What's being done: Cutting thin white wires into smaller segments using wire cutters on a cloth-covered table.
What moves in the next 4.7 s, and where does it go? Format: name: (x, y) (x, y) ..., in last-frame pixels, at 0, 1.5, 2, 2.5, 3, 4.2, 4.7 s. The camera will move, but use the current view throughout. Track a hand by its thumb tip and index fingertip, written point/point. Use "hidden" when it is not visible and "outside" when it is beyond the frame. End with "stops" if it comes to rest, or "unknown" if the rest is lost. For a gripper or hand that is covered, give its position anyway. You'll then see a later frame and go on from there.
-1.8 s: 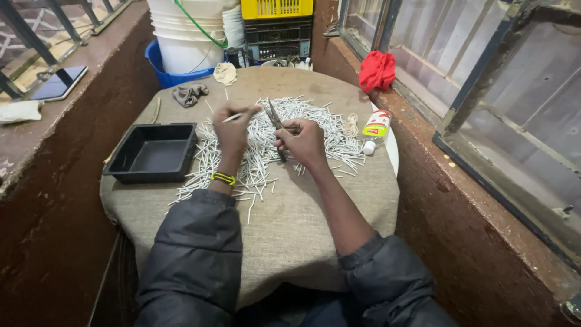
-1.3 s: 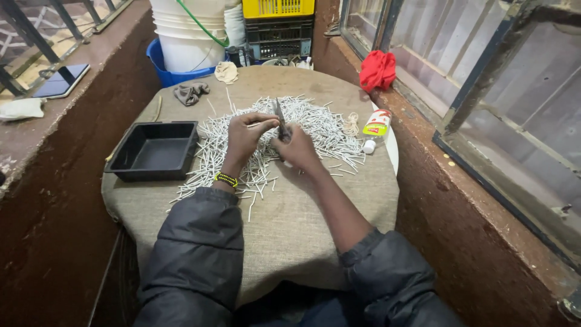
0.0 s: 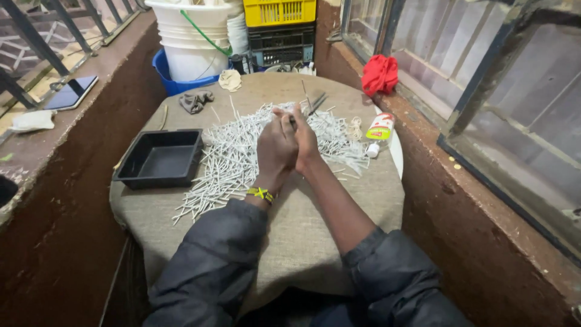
long-nose cutting pliers: (305, 113) (284, 126) (281, 128) (280, 122) (280, 122) (291, 113) (278, 126)
left hand: (286, 116)/(287, 127) (264, 111)/(257, 125) (258, 119)/(255, 132) (257, 117)/(257, 137) (262, 127)/(259, 138) (260, 126)/(260, 146) (271, 126)/(265, 144)
right hand: (300, 109)/(290, 125) (275, 134)/(275, 134) (285, 132)/(287, 143) (284, 126)/(281, 117) (281, 134)/(278, 112) (283, 123)/(276, 106) (282, 131)/(270, 114)

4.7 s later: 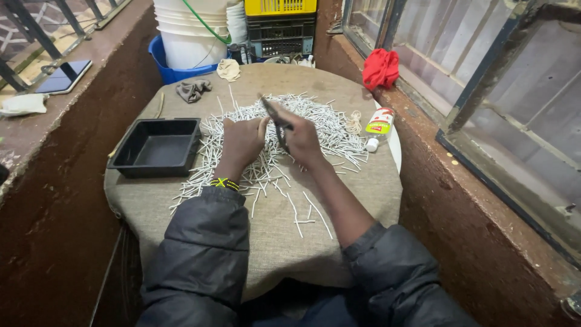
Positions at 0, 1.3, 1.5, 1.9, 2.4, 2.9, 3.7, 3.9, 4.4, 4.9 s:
long-nose cutting pliers: (276, 117) (308, 105) (312, 105) (323, 105) (312, 111) (305, 111) (296, 118) (298, 113) (313, 102) (306, 101)
thin white wire: hidden hidden hidden hidden hidden hidden (276, 125) (275, 117) (288, 110) hidden
curved white wire piece: (320, 213) (309, 204) (275, 174) hidden hidden hidden hidden hidden hidden hidden
left hand: (269, 117)/(262, 136) (296, 205)/(290, 195) (262, 187)/(262, 174) (317, 203)/(323, 181) (236, 106)/(229, 105) (227, 80)/(229, 84) (296, 131)/(289, 110) (283, 107)/(285, 110) (280, 112)/(290, 121) (284, 129)/(289, 135)
right hand: (280, 122)/(268, 105) (306, 112)/(293, 105) (309, 111)/(297, 106) (318, 109)/(308, 102) (300, 119)/(292, 115) (296, 111)/(289, 110) (288, 120)/(291, 129) (294, 117)/(290, 122) (291, 102)/(288, 108) (281, 95)/(280, 117)

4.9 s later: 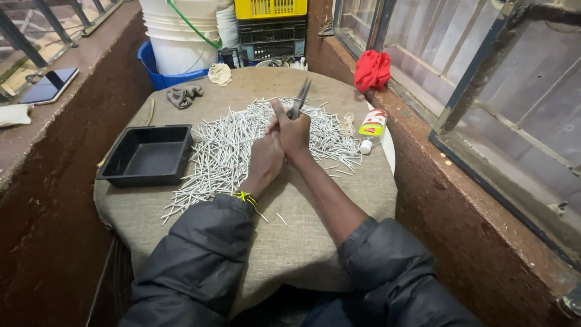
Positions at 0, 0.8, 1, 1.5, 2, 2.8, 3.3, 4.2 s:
long-nose cutting pliers: (297, 106) (304, 110) (294, 116) (279, 123) (251, 147) (269, 141) (273, 136) (269, 133)
left hand: (275, 135)/(281, 141) (285, 139)/(283, 154) (281, 148)/(272, 160) (244, 124)/(244, 132) (240, 137)/(252, 113) (223, 109)/(223, 99) (222, 86)/(219, 83) (221, 88)/(227, 95)
right hand: (271, 102)/(271, 124) (289, 98)/(285, 122) (277, 112)/(274, 129) (265, 116)/(259, 136) (241, 156)/(253, 167) (256, 144)/(262, 158) (255, 127)/(264, 153) (259, 139)/(256, 136)

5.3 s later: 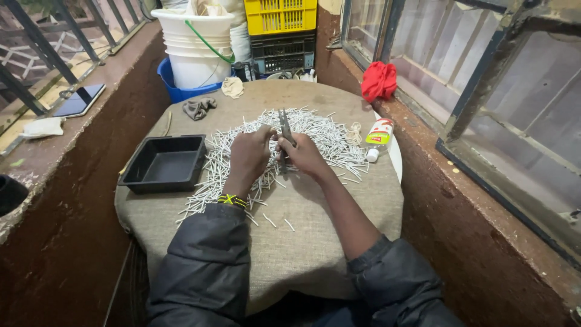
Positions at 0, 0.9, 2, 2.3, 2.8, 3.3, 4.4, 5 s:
long-nose cutting pliers: (287, 135) (288, 133) (303, 135) (297, 135) (304, 136) (302, 135) (245, 147) (247, 172)
left hand: (271, 134)/(272, 135) (268, 136)/(280, 131) (285, 134)/(281, 143) (278, 130)/(278, 139) (281, 132)/(273, 143) (275, 137)/(274, 144) (213, 125)/(221, 147) (203, 130)/(221, 140)
right hand: (274, 144)/(275, 154) (274, 145)/(280, 157) (286, 119)/(271, 130) (286, 117)/(267, 124) (291, 112)/(265, 124) (292, 115)/(265, 126) (249, 154)/(249, 165) (259, 175)/(252, 170)

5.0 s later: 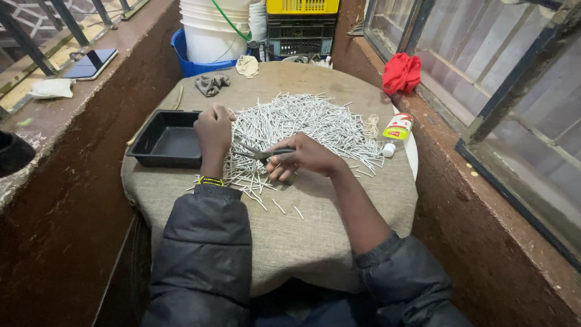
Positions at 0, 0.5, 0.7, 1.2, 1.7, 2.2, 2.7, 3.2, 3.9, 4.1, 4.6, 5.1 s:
long-nose cutting pliers: (261, 156) (281, 130) (304, 101) (306, 109) (292, 120) (302, 120) (297, 118) (307, 116) (297, 119) (295, 117) (311, 104) (302, 106)
long white wire: hidden hidden hidden hidden (262, 83) (286, 106) (274, 104) (282, 110) (283, 120) (281, 124) hidden hidden
left hand: (218, 108)/(235, 120) (227, 111)/(247, 121) (229, 102)/(232, 108) (254, 91)/(248, 87) (242, 74)/(239, 78) (277, 103)/(272, 109) (272, 99)/(272, 104) (284, 107)/(283, 110) (267, 102)/(285, 136) (264, 94)/(301, 119) (305, 117)/(300, 116) (283, 118)/(287, 134)
right hand: (273, 160)/(265, 154) (286, 128)/(278, 133) (310, 108)/(301, 109) (308, 116)/(301, 117) (285, 125)/(287, 134) (289, 127)/(301, 127) (288, 119)/(282, 120) (297, 117)/(292, 125) (273, 116)/(283, 133) (263, 119)/(269, 127) (303, 97)/(290, 105) (283, 106)/(275, 113)

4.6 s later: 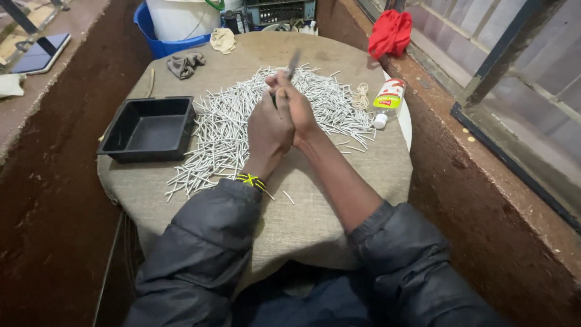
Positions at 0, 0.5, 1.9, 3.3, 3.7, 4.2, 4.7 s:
long-nose cutting pliers: (288, 78) (279, 81) (277, 78) (266, 97) (291, 83) (274, 90) (277, 93)
left hand: (281, 94)/(277, 93) (259, 97)/(266, 114) (256, 87)/(257, 97) (257, 93)/(271, 104) (269, 91)/(278, 105) (264, 96)/(277, 109) (262, 100)/(275, 110)
right hand: (278, 71)/(264, 81) (256, 84)/(250, 92) (267, 75)/(262, 107) (275, 74)/(253, 116) (296, 70)/(277, 93) (253, 85)/(241, 104) (252, 92)/(252, 118)

